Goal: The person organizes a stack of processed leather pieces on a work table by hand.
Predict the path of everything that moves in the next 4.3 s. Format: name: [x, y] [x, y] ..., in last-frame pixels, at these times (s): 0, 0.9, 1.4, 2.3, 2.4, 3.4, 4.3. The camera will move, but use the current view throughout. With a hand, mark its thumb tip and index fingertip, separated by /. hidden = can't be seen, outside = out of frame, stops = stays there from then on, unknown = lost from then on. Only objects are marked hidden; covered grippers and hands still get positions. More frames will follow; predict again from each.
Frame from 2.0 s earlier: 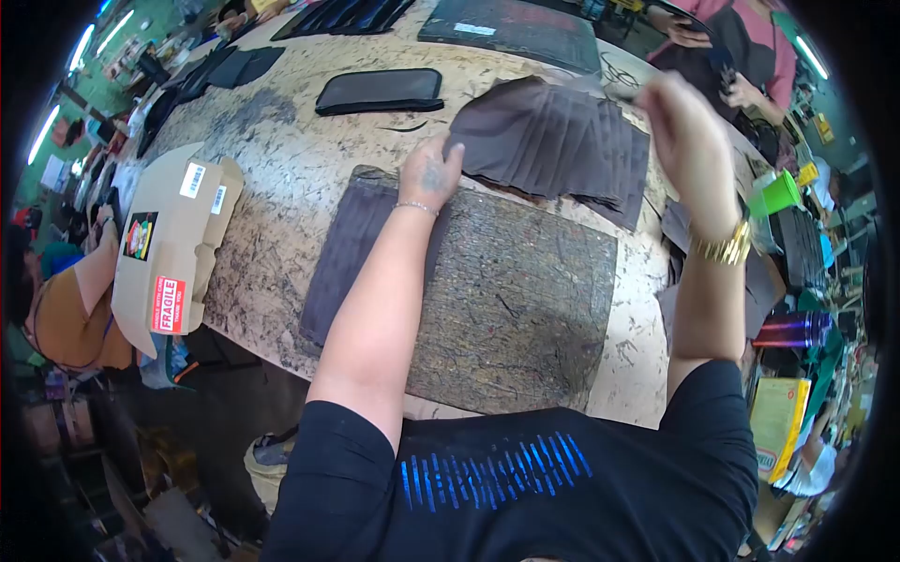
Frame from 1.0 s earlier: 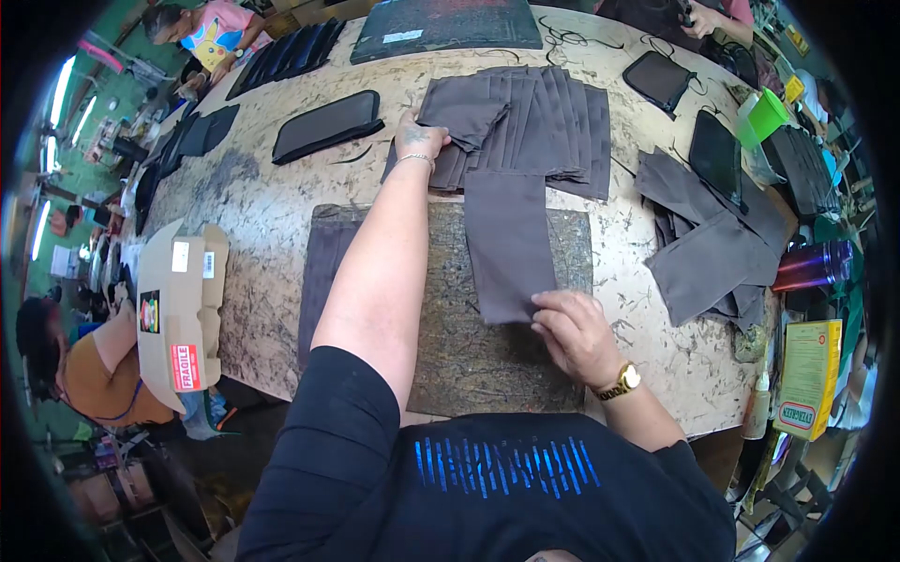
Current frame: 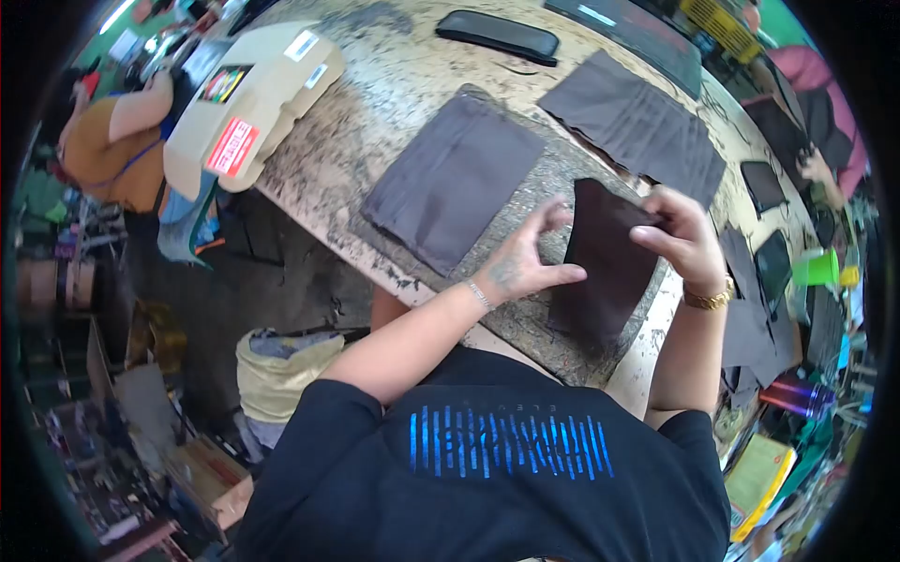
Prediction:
dark brown rectangular leather piece: [605, 264] [476, 196] [479, 189] [511, 152] stops
dark brown rectangular leather piece: [581, 89] [581, 89] [581, 89] [592, 81] [591, 80] [802, 88] [628, 295]
left hand: [574, 247]/[558, 207] [414, 220]/[396, 202] [451, 213]/[431, 172] [521, 224]/[512, 179] [520, 205]/[503, 169] [580, 124]/[566, 122] [590, 301]/[583, 282]
right hand: [633, 234]/[648, 225] [529, 147]/[546, 137] [525, 149]/[544, 137] [563, 113]/[569, 114] [568, 106]/[571, 107] unknown

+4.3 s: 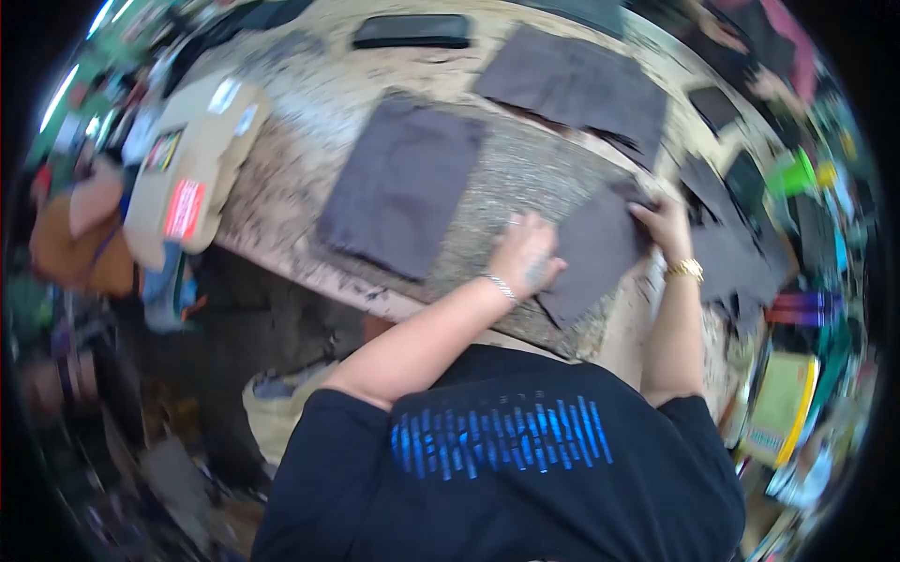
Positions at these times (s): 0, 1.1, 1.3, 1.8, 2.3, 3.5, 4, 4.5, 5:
dark brown rectangular leather piece: [598, 250] [427, 192] [430, 194] [435, 192] [433, 200] [447, 176] stops
dark brown rectangular leather piece: [517, 66] [517, 66] [517, 66] [517, 66] [517, 66] [517, 66] [520, 69] [591, 24] [578, 232]
left hand: [560, 266]/[548, 248] [389, 242]/[366, 225] [382, 241]/[367, 228] [404, 238]/[359, 198] [395, 252]/[384, 239] [462, 225]/[443, 183] [457, 173]/[433, 148] [530, 106]/[518, 98] [558, 192]/[535, 179]
right hand: [631, 206]/[646, 212] [451, 127]/[463, 109] [454, 128]/[467, 111] [452, 129]/[468, 112] [449, 132]/[466, 115] [485, 97]/[489, 85] [523, 78]/[525, 83] [638, 8]/[640, 17] [544, 333]/[550, 303]

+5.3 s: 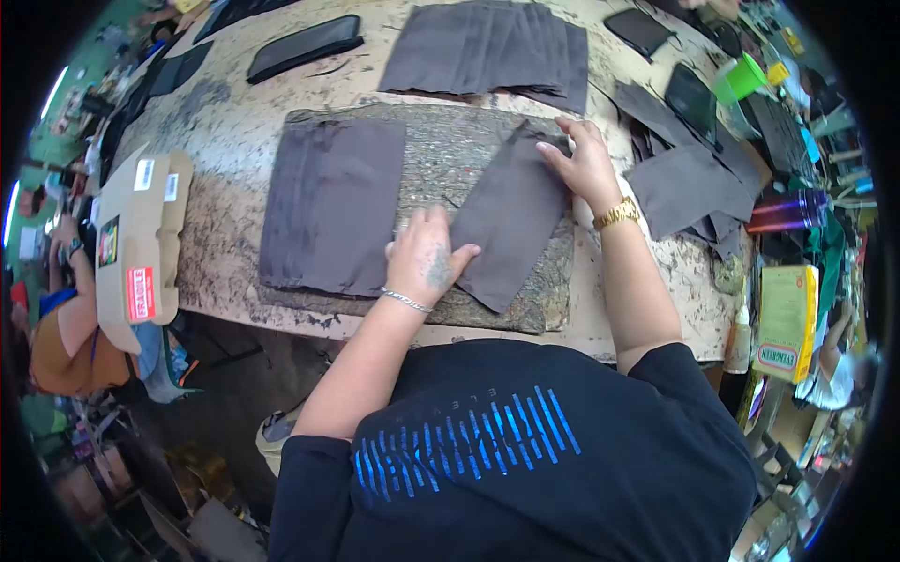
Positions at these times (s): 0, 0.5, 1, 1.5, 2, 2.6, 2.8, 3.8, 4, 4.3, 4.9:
dark brown rectangular leather piece: [512, 218] [487, 182] [374, 216] [372, 214] [391, 206] [391, 206] [391, 206] [391, 206] [391, 206] [391, 206] hidden
dark brown rectangular leather piece: [425, 49] [425, 49] [425, 49] [425, 49] [425, 49] [425, 39] outside [528, 202] [522, 198] [515, 224] [378, 218]
left hand: [475, 248]/[449, 227] [440, 284]/[412, 252] [330, 276]/[310, 266] [325, 276]/[301, 268] [392, 215]/[379, 198] [447, 97]/[426, 73] [444, 107]/[424, 81] [375, 63]/[381, 35] [275, 60]/[339, 43] [494, 283]/[458, 181] [341, 276]/[322, 258]
right hand: [545, 146]/[559, 128] [489, 81]/[489, 67] [358, 134]/[366, 114] [359, 138]/[366, 117] [410, 87]/[413, 80] [432, 35]/[436, 44] outside [558, 146]/[575, 135] [563, 142]/[579, 139] [568, 240]/[601, 201] [393, 134]/[390, 118]

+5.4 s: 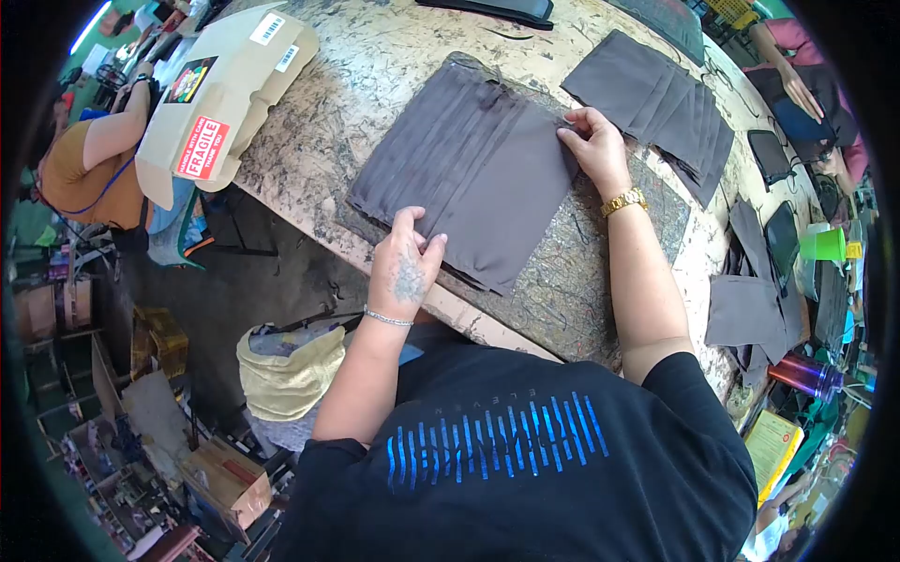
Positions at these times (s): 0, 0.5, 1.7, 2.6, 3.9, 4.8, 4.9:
dark brown rectangular leather piece: [509, 197] [539, 200] [539, 200] [539, 200] hidden hidden hidden
dark brown rectangular leather piece: [605, 67] [605, 67] [786, 104] [645, 258] [542, 205] [527, 215] [527, 215]
left hand: [441, 237]/[420, 211] [441, 235]/[404, 215] [617, 123]/[607, 106] [622, 283]/[601, 250] [491, 261]/[470, 216] [458, 261]/[426, 222] [458, 259]/[424, 221]
right hand: [562, 132]/[569, 119] [594, 109]/[604, 96] unknown

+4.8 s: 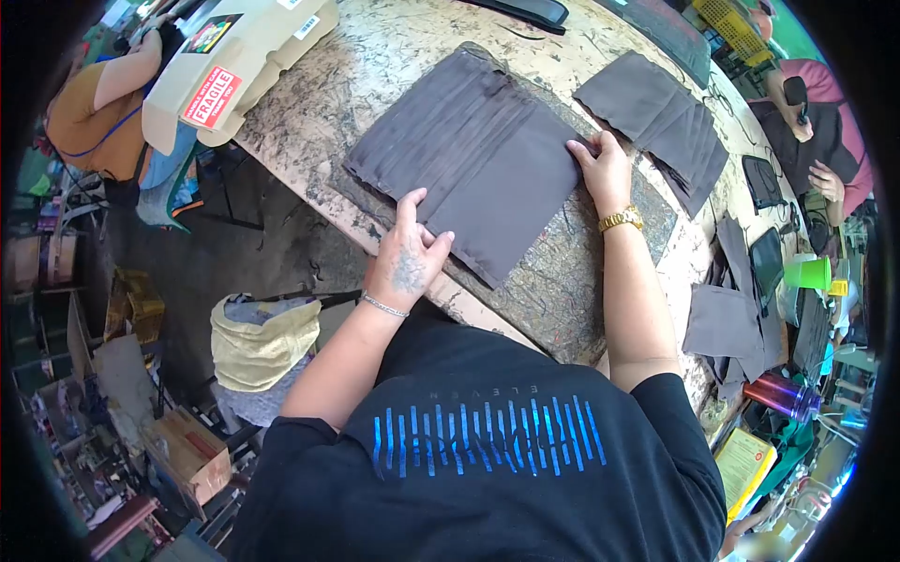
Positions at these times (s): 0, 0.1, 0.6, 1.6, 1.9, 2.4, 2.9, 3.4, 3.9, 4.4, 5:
dark brown rectangular leather piece: [517, 197] [517, 196] [543, 193] [543, 193] [543, 193] [543, 193] [543, 193] [543, 193] hidden hidden hidden
dark brown rectangular leather piece: [622, 90] [622, 90] [622, 90] [729, 63] [749, 144] [634, 261] [694, 296] [646, 236] [529, 197] [560, 204] [560, 204]
left hand: [445, 234]/[418, 193] [445, 232]/[416, 192] [428, 195]/[385, 149] [630, 139]/[613, 126] [633, 129]/[628, 110] [605, 258]/[607, 236] [643, 302]/[656, 269] [538, 303]/[545, 277] [456, 223]/[442, 196] [455, 208]/[423, 175] [611, 174]/[609, 150]
right hand: [571, 143]/[593, 144] [570, 143]/[594, 145] [611, 119]/[614, 109] [782, 71]/[782, 72] [764, 199]/[764, 184] [672, 224]/[694, 217] [733, 282]/[751, 275] [729, 138]/[723, 131] [571, 128]/[585, 129] [605, 120]/[619, 113] [634, 111]/[632, 113]

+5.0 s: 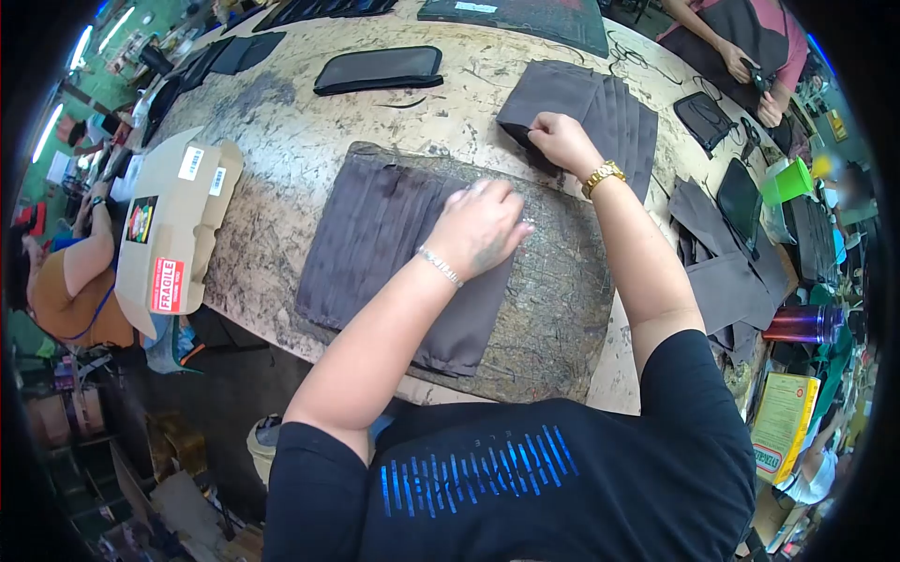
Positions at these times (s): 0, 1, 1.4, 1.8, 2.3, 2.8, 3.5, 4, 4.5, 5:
dark brown rectangular leather piece: [541, 98] [722, 114] [576, 299] [576, 309] [463, 301] [462, 302] [488, 303] stops
dark brown rectangular leather piece: hidden [542, 107] [542, 107] [542, 107] [542, 107] [542, 107] [542, 107] [558, 105] [729, 108] [585, 288]
left hand: [525, 227]/[515, 202] [565, 167]/[546, 147] [573, 324]/[569, 288] [538, 371]/[540, 312] [431, 347]/[396, 309] [430, 355]/[406, 332] [407, 300]/[382, 285] [560, 185]/[554, 156] [588, 179]/[573, 160] [556, 307]/[567, 280]
right hand: [535, 133]/[535, 135] [749, 195]/[749, 186] [602, 290]/[618, 260] [616, 216]/[608, 198] [502, 215]/[516, 199] [501, 214]/[517, 199] [529, 155]/[526, 150] [573, 98]/[575, 103] [789, 130]/[781, 124] [641, 262]/[653, 251]

